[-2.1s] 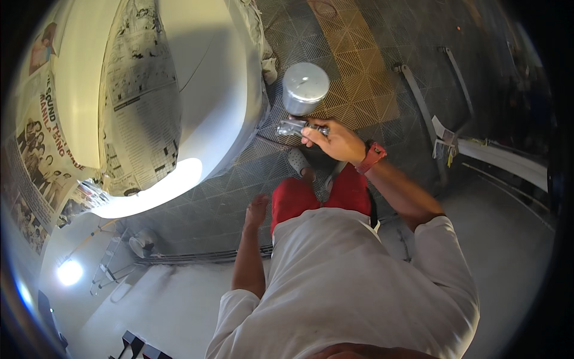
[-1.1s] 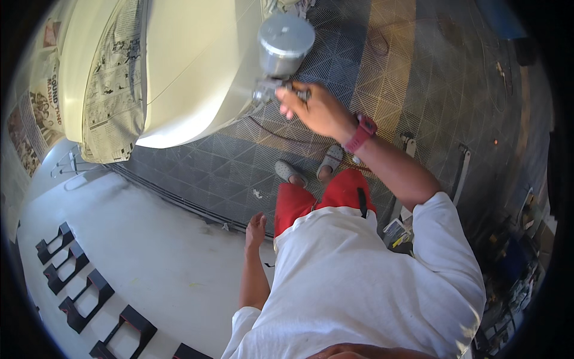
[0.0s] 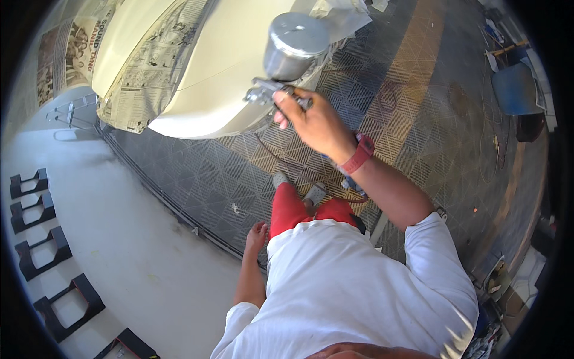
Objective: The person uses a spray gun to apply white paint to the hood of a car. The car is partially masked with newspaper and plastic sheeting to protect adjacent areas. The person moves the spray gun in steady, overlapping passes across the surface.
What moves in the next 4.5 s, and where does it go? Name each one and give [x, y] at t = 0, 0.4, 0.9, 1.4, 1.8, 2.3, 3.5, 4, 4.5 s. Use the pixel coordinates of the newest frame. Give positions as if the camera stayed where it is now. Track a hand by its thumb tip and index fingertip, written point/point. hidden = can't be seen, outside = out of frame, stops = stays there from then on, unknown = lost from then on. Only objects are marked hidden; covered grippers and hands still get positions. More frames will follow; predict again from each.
silver spray gun with paint cup: [283, 76] [322, 13] outside outside outside outside hidden outside outside
red air hose: [291, 167] [345, 158] [401, 115] [421, 73] [434, 78] [447, 77] [441, 63] [464, 68] [454, 61]
left hand: [266, 225]/[263, 223] [275, 215]/[271, 214] [276, 161]/[272, 163] [332, 191]/[327, 195] [350, 180]/[344, 183] [349, 192]/[343, 196] [340, 171]/[338, 174] [343, 183]/[341, 186] [341, 180]/[338, 183]
right hand: [277, 96]/[275, 110] [322, 21]/[313, 29] outside [388, 6]/[379, 18] outside outside unknown

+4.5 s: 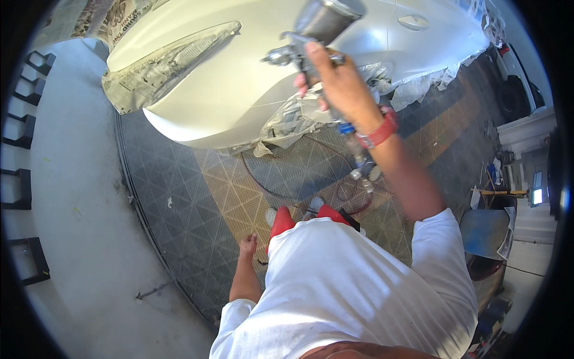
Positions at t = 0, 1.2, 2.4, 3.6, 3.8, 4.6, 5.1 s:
silver spray gun with paint cup: [309, 39] outside outside outside [451, 2] [465, 54] [420, 55]
red air hose: [359, 210] [374, 208] [403, 175] [394, 162] [403, 163] [426, 176] [434, 178]
left hand: [255, 234]/[253, 235] [254, 232]/[252, 233] [258, 231]/[260, 236] [258, 238]/[260, 241] [262, 240]/[262, 242] [263, 229]/[259, 229] [269, 231]/[263, 231]
right hand: [310, 46]/[298, 61] outside/[305, 24] outside outside outside [463, 55]/[449, 55] [423, 63]/[410, 74]

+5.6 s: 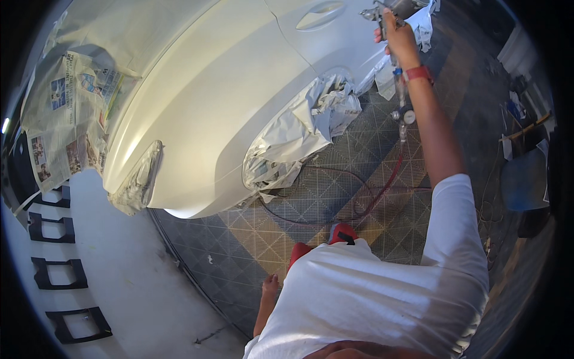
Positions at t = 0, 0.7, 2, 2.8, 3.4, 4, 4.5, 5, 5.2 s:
silver spray gun with paint cup: [386, 11] [339, 97] [252, 219] [215, 239] [176, 232] [167, 216] [235, 200] [258, 214] [303, 191]
red air hose: [372, 205] [352, 212] [332, 183] [257, 260] [210, 292] [235, 302] [273, 304] [256, 268] [277, 275]
left hand: [277, 275]/[275, 275] [274, 269]/[270, 269] [278, 281]/[275, 280] [250, 296]/[252, 296] [252, 298]/[254, 298] [255, 301]/[258, 301] [245, 292]/[247, 291] [254, 301]/[254, 300] [261, 306]/[261, 306]
right hand: [382, 12]/[377, 25] [346, 105]/[342, 116] [260, 233]/[258, 222] [217, 252]/[217, 240] [181, 248]/[179, 233] [166, 230]/[174, 222] [229, 219]/[236, 200] [252, 233]/[257, 218] [294, 207]/[297, 191]

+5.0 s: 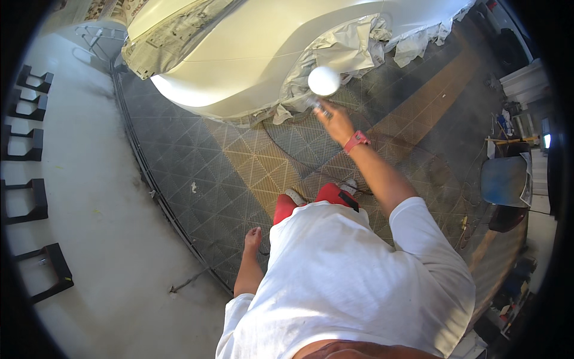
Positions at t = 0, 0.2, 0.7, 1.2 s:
silver spray gun with paint cup: [320, 93] [378, 75] [419, 177] [507, 165]
red air hose: [300, 162] [330, 167] [346, 157] [460, 173]
left hand: [259, 230]/[256, 231] [267, 236]/[264, 239] [315, 197]/[309, 199] [367, 158]/[358, 158]
right hand: [310, 113]/[312, 101] [366, 89]/[370, 75] [413, 185]/[416, 172] [499, 166]/[495, 165]

